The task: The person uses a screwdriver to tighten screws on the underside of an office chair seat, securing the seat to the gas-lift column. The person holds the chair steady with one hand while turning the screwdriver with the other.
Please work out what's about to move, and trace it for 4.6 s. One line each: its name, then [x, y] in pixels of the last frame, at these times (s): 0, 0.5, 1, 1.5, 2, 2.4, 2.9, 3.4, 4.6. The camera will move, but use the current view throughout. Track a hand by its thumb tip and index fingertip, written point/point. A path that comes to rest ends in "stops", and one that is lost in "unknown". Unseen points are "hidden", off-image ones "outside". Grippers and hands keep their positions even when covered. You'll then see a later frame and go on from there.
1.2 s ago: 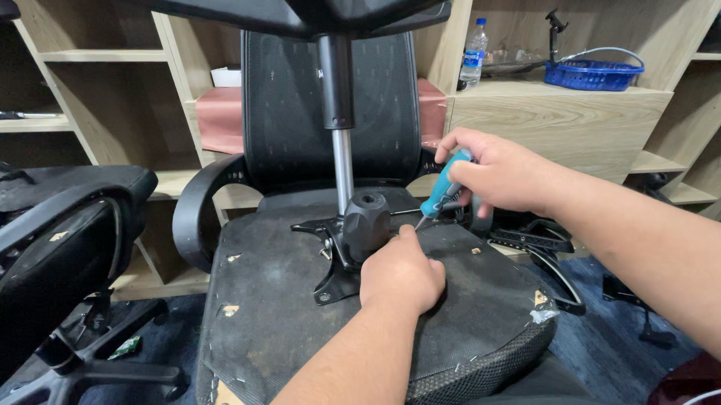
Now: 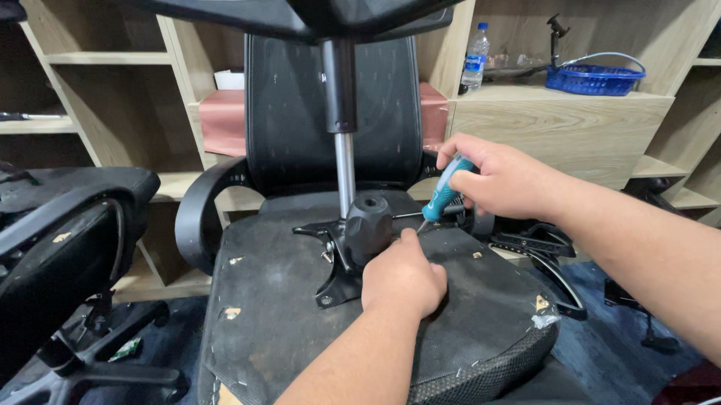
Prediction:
right hand: [454, 181]/[441, 168] [455, 181]/[437, 162] [453, 178]/[443, 160] [458, 173]/[444, 163] [450, 178]/[438, 156] [453, 168]/[432, 156] [456, 168]/[436, 161] [449, 178]/[437, 158] [448, 159]/[448, 177]

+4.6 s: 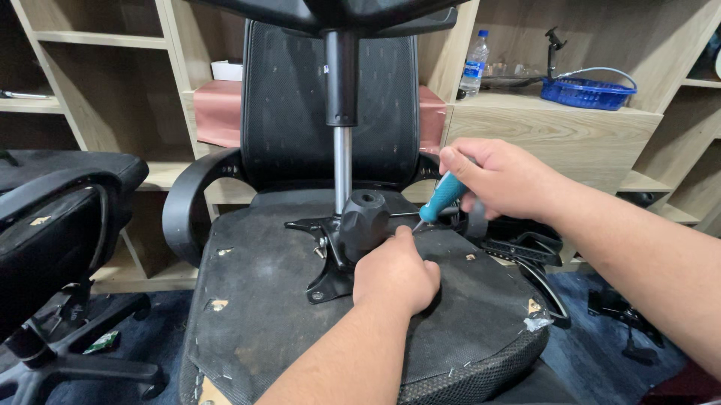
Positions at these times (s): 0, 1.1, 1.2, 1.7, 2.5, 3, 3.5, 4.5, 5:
left hand: [428, 266]/[402, 243] [431, 269]/[406, 235] [431, 269]/[404, 232] stops
right hand: [447, 160]/[446, 178] [449, 167]/[448, 177] [455, 174]/[443, 165] [449, 161]/[453, 171] [449, 171]/[442, 155] [454, 180]/[433, 162] [455, 181]/[435, 165] [444, 168]/[445, 177] [450, 169]/[449, 175]

